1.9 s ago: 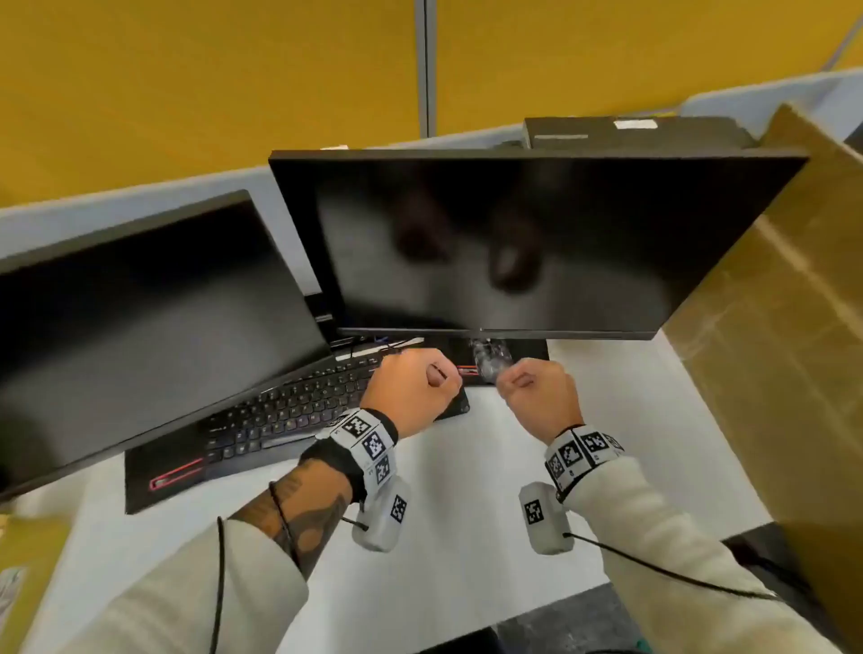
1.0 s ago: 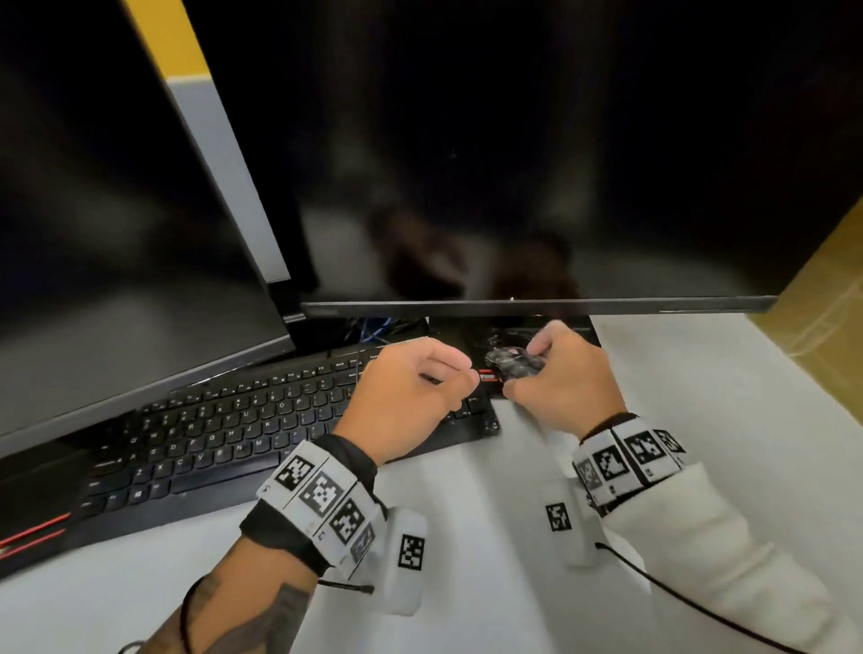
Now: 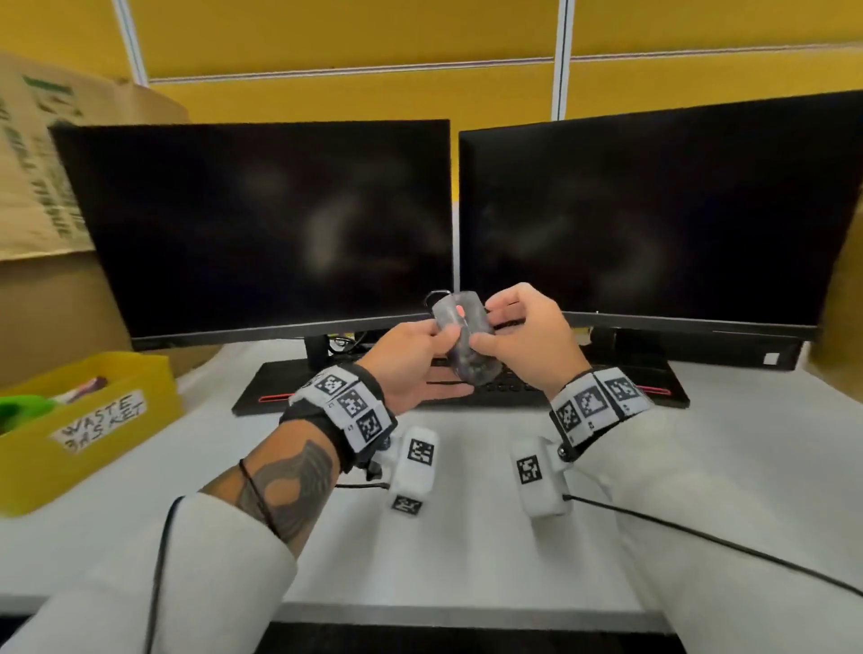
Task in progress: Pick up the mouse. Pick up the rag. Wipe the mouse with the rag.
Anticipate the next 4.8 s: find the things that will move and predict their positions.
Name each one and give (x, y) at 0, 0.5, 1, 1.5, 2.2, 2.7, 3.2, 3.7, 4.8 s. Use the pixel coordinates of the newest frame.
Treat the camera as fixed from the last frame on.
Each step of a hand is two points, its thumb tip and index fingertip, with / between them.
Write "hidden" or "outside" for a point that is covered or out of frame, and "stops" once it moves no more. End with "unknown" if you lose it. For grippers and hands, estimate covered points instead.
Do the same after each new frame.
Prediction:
dark wired mouse with red wheel: (467, 336) (347, 360) (282, 377) (280, 378) (361, 335) (462, 313) (451, 346) (439, 353) (435, 353)
green rag: (22, 409) (22, 409) (32, 407) (42, 405) (230, 346) (423, 426) (413, 420) (400, 416) (400, 423)
left hand: (458, 328)/(477, 336) (321, 347)/(335, 353) (83, 352)/(91, 355) (12, 384)/outside (243, 246)/(213, 287) (425, 338)/(418, 340) (397, 318)/(402, 335) (361, 300)/(366, 313) (416, 323)/(409, 318)
right hand: (470, 340)/(485, 311) (337, 372)/(347, 353) (273, 392)/(282, 371) (269, 390)/(279, 371) (353, 344)/(362, 328) (459, 320)/(463, 306) (447, 354)/(451, 337) (440, 364)/(440, 341) (437, 361)/(435, 337)

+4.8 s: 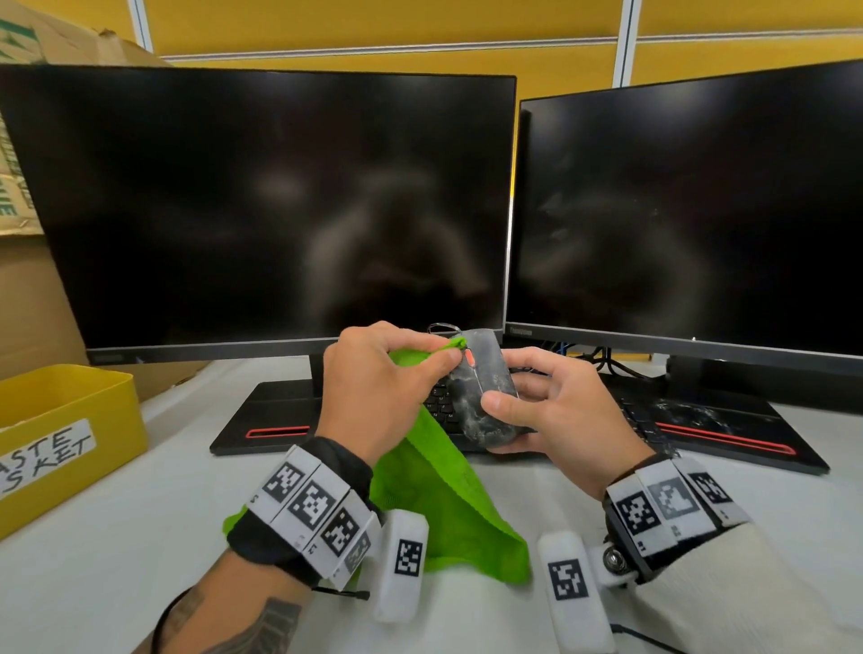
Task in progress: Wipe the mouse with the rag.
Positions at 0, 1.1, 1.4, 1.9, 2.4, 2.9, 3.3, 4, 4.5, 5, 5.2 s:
dark wired mouse with red wheel: (479, 386) (494, 372) (490, 372) (494, 372) (494, 371) (501, 361) (502, 358) (516, 349) (492, 367) (475, 351) (471, 346)
green rag: (431, 488) (446, 488) (446, 489) (443, 484) (448, 486) (445, 485) (451, 482) (447, 477) (454, 481) (460, 477) (463, 475)
left hand: (459, 346)/(450, 339) (457, 350)/(473, 340) (461, 351)/(477, 338) (467, 360)/(483, 350) (466, 357)/(482, 344) (459, 352)/(475, 339) (474, 357)/(490, 347) (439, 347)/(432, 340) (482, 347)/(499, 371) (464, 344)/(485, 355) (461, 338)/(483, 351)
right hand: (485, 400)/(481, 366) (495, 384)/(497, 352) (493, 383)/(493, 353) (498, 381)/(497, 353) (497, 378)/(498, 351) (503, 370)/(504, 342) (506, 364)/(505, 338) (525, 352)/(515, 327) (503, 367)/(505, 347) (508, 410)/(495, 370) (491, 409)/(494, 405)

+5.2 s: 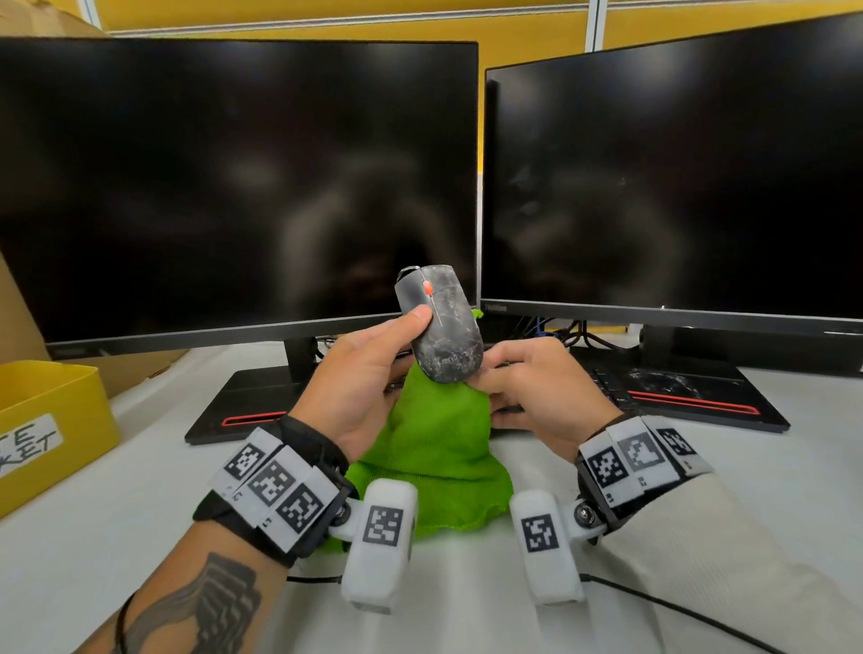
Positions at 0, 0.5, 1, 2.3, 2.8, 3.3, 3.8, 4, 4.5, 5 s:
dark wired mouse with red wheel: (440, 322) (394, 338) (405, 336) (423, 340) (424, 339) (415, 339) (421, 346) (410, 343) (413, 348) (431, 347)
green rag: (437, 450) (475, 443) (471, 437) (464, 458) (462, 461) (463, 466) (469, 463) (459, 466) (468, 467) (482, 452)
left hand: (429, 315)/(451, 327) (389, 310)/(417, 319) (380, 304)/(414, 304) (412, 324)/(430, 302) (416, 317)/(430, 292) (408, 314)/(419, 289) (412, 321)/(420, 298) (407, 320)/(411, 305) (394, 323)/(413, 307) (405, 322)/(446, 324)
right hand: (464, 385)/(466, 380) (548, 323)/(558, 335) (472, 338)/(477, 318) (448, 351)/(443, 350) (428, 362)/(425, 344) (432, 377)/(433, 366) (441, 378)/(443, 361) (426, 395)/(429, 373) (443, 382)/(441, 358) (484, 356)/(479, 334)

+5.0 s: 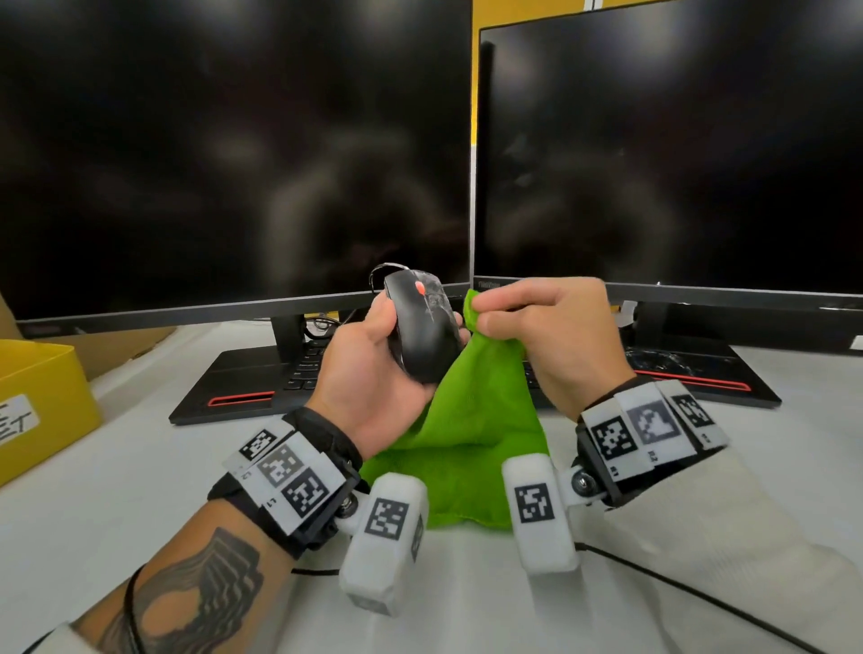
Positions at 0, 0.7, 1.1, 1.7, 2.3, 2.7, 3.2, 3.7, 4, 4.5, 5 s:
dark wired mouse with red wheel: (422, 324) (428, 339) (428, 334) (406, 329) (419, 337) (412, 331) (417, 328) (431, 343) stops
green rag: (475, 429) (466, 443) (466, 441) (467, 433) (463, 441) (456, 447) (459, 429) (461, 443) stops
left hand: (396, 297)/(438, 300) (413, 307)/(459, 306) (411, 302)/(454, 297) (370, 285)/(436, 312) (396, 300)/(435, 309) (385, 295)/(427, 307) (453, 333)/(448, 306) (464, 364)/(459, 313) (465, 368)/(456, 315) (470, 373)/(460, 319) (470, 375)/(462, 319)
right hand: (477, 332)/(471, 309) (434, 335)/(428, 318) (452, 333)/(445, 321) (475, 319)/(471, 304) (430, 339)/(423, 323) (421, 366)/(411, 345) (478, 306)/(474, 294) (455, 311)/(455, 305) (444, 327)/(444, 321) (438, 326)/(440, 324) (447, 327)/(444, 323)

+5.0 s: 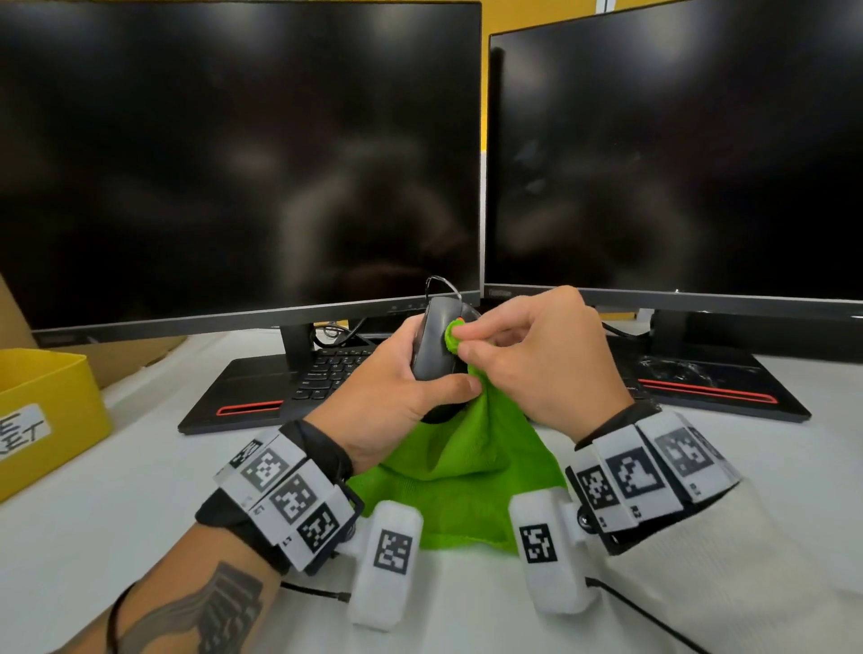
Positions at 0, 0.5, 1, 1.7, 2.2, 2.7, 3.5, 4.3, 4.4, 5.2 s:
left hand: (480, 386)/(472, 328) (476, 384)/(469, 332) (479, 393)/(474, 331) (484, 396)/(480, 326) (469, 369)/(465, 317) (459, 313)/(460, 324) (457, 320)/(465, 317) (436, 333)/(471, 334) (440, 335)/(475, 335) (430, 330)/(469, 329)
right hand: (456, 337)/(453, 333) (460, 332)/(457, 327) (467, 332)/(464, 336) (480, 317)/(477, 311) (489, 303)/(488, 292) (446, 367)/(447, 354) (462, 326)/(467, 322) (461, 341)/(458, 338) (475, 330)/(468, 325) (461, 344)/(458, 339)

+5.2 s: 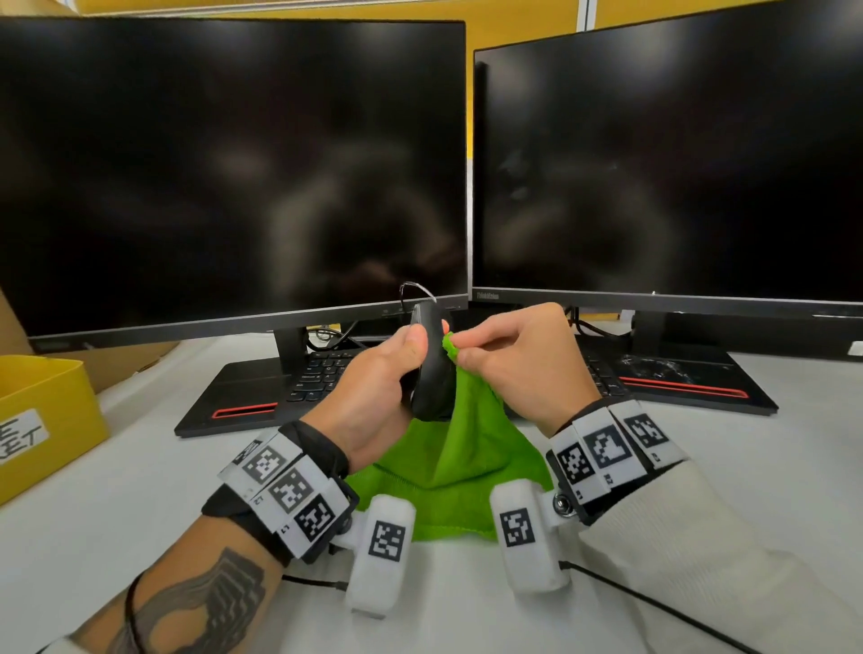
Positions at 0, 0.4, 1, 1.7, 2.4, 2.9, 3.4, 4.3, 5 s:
dark wired mouse with red wheel: (431, 361) (430, 360) (434, 361) (435, 362) (440, 367) (447, 365) (430, 358) (440, 364) (435, 382)
left hand: (419, 333)/(457, 331) (416, 333)/(453, 332) (421, 333)/(443, 320) (423, 330)/(440, 313) (437, 335)/(463, 315) (435, 343)/(462, 327) (421, 331)/(461, 327) (426, 334)/(457, 333) (430, 336)/(478, 337)
right hand: (449, 346)/(447, 342) (451, 349)/(444, 340) (452, 337)/(448, 333) (451, 353)/(451, 350) (458, 328)/(462, 324) (493, 314)/(488, 318) (446, 348)/(448, 343) (469, 320)/(468, 311) (438, 336)/(440, 323)

